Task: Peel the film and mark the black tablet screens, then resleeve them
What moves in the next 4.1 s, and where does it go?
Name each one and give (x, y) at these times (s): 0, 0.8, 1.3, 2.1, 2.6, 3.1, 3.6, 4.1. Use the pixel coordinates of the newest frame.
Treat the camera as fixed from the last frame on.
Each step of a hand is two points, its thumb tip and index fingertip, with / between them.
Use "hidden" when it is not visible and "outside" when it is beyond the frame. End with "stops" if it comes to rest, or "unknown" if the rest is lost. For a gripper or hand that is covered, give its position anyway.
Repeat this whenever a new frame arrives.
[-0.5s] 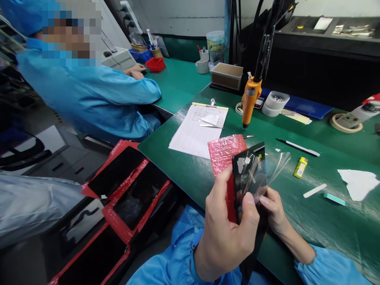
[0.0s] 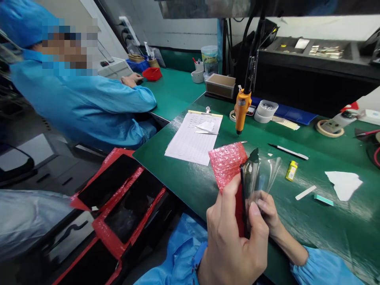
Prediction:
black tablet screen with clear film: (251, 207) (262, 203) (261, 204) (260, 203) (239, 205) (234, 194) (234, 193) (231, 191)
red bubble wrap sleeve: (234, 190) (248, 188) (247, 189) (247, 190) (225, 196) (227, 191) stops
left hand: (246, 203)/(240, 173) (262, 208)/(266, 176) (261, 209)/(264, 178) (260, 211)/(263, 180) (226, 186)/(226, 171) (217, 176)/(215, 165) (216, 174)/(215, 162) (216, 170)/(216, 162)
right hand: (251, 197)/(249, 204) (260, 196)/(250, 204) (260, 195)/(248, 203) (257, 194)/(256, 206) (247, 190)/(251, 204) (243, 191)/(241, 199) (243, 189)/(240, 197) (241, 185)/(240, 197)

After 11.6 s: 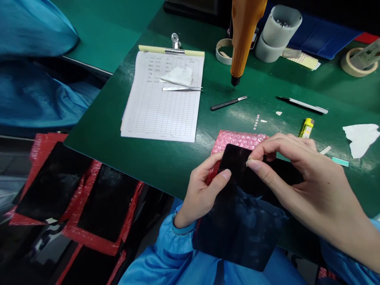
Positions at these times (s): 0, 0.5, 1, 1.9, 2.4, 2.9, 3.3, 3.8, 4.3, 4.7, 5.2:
black tablet screen with clear film: (245, 208) (237, 201) (238, 203) (238, 207) (239, 209) (243, 206) stops
red bubble wrap sleeve: (239, 192) (236, 190) (236, 196) (237, 200) (236, 203) (238, 203) (239, 202) stops
white pen: outside outside outside outside (369, 244) (281, 183) (265, 158) (261, 155) stops
left hand: (232, 168)/(236, 154) (232, 167)/(238, 153) (230, 167)/(237, 153) (228, 158)/(221, 152) (227, 158)/(223, 151) (224, 156)/(224, 150) (224, 156)/(224, 148) (224, 157)/(223, 149) stops
right hand: (252, 159)/(253, 166) (236, 155)/(237, 159) (233, 148)/(239, 136) outside (375, 221)/(362, 220) (244, 161)/(239, 164) (222, 147)/(238, 154) (230, 148)/(242, 155) stops

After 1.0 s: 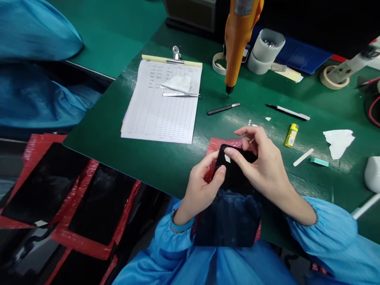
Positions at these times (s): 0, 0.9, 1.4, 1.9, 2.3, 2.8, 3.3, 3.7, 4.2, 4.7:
black tablet screen with clear film: (232, 198) (231, 203) (233, 206) (237, 203) stops
red bubble wrap sleeve: (229, 192) (230, 197) (230, 200) (231, 201) (233, 200) stops
white pen: (366, 206) (357, 213) (347, 236) (268, 190) (261, 163) (260, 157) stops
left hand: (225, 166)/(230, 153) (223, 157)/(216, 153) (222, 158)/(218, 152) (219, 156)/(219, 151) (220, 157)/(220, 149) stops
right hand: (227, 148)/(232, 137) outside (351, 214)/(342, 215) (235, 157)/(232, 162) (217, 147)/(232, 154) (224, 148)/(235, 155) stops

